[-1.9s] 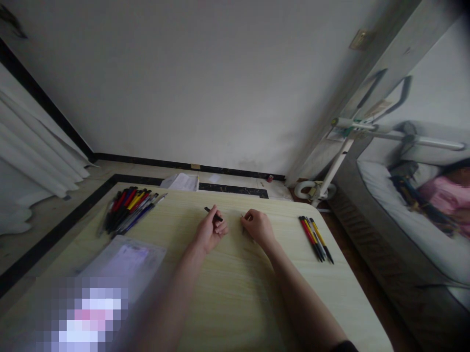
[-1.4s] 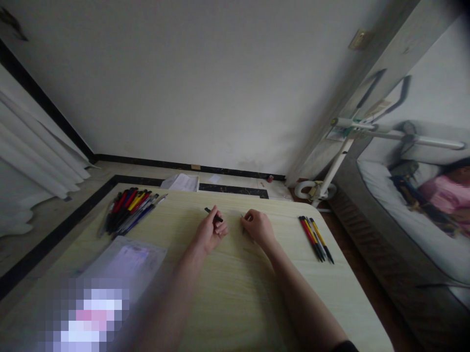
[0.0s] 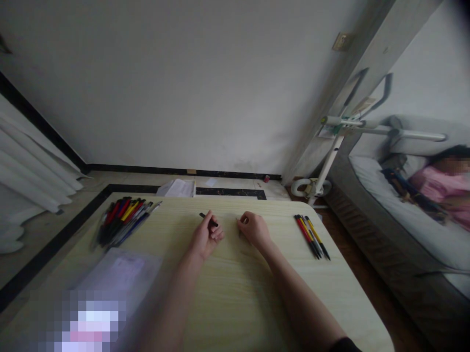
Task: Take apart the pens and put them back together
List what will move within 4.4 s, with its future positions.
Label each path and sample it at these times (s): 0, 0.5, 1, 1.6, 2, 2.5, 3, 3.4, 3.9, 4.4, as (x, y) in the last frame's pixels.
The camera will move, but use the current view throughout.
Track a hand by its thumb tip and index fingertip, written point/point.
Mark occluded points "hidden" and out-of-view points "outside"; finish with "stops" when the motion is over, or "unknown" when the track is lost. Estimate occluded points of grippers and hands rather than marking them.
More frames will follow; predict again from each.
black pen barrel: (209, 219) (209, 220) (210, 219) (211, 219) (212, 221) (213, 220) (218, 215) stops
left hand: (213, 213)/(215, 222) (213, 213)/(216, 221) (213, 214)/(217, 220) (216, 215)/(218, 218) (217, 216)/(220, 219) (219, 216)/(222, 220) (217, 215)/(214, 210) (217, 215)/(209, 208) (213, 215)/(203, 208) (215, 215)/(203, 208)
right hand: (240, 222)/(241, 223) (241, 222)/(241, 224) (240, 217)/(241, 222) (230, 225)/(230, 220) (226, 228)/(226, 224) (228, 227)/(227, 226) (232, 221)/(232, 222) (233, 221)/(232, 221) (230, 226)/(232, 222) (233, 225)/(233, 222)

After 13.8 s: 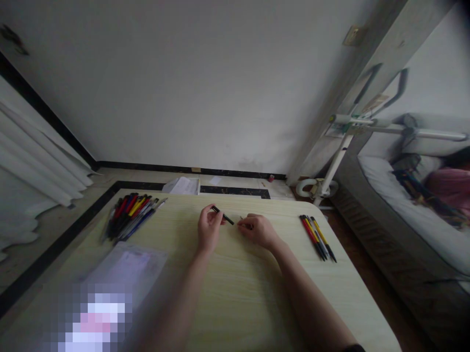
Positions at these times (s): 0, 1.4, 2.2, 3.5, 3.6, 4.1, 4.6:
black pen barrel: (223, 215) (225, 218) (232, 223) stops
left hand: (222, 213)/(215, 205) (226, 216)/(221, 204) (232, 220)/(229, 208) (232, 223)/(231, 217) (232, 223)/(232, 218) (232, 223)/(232, 222) (232, 225)/(232, 224)
right hand: (242, 228)/(239, 226) (242, 230)/(238, 228) (245, 226)/(240, 224) (255, 216)/(252, 215) stops

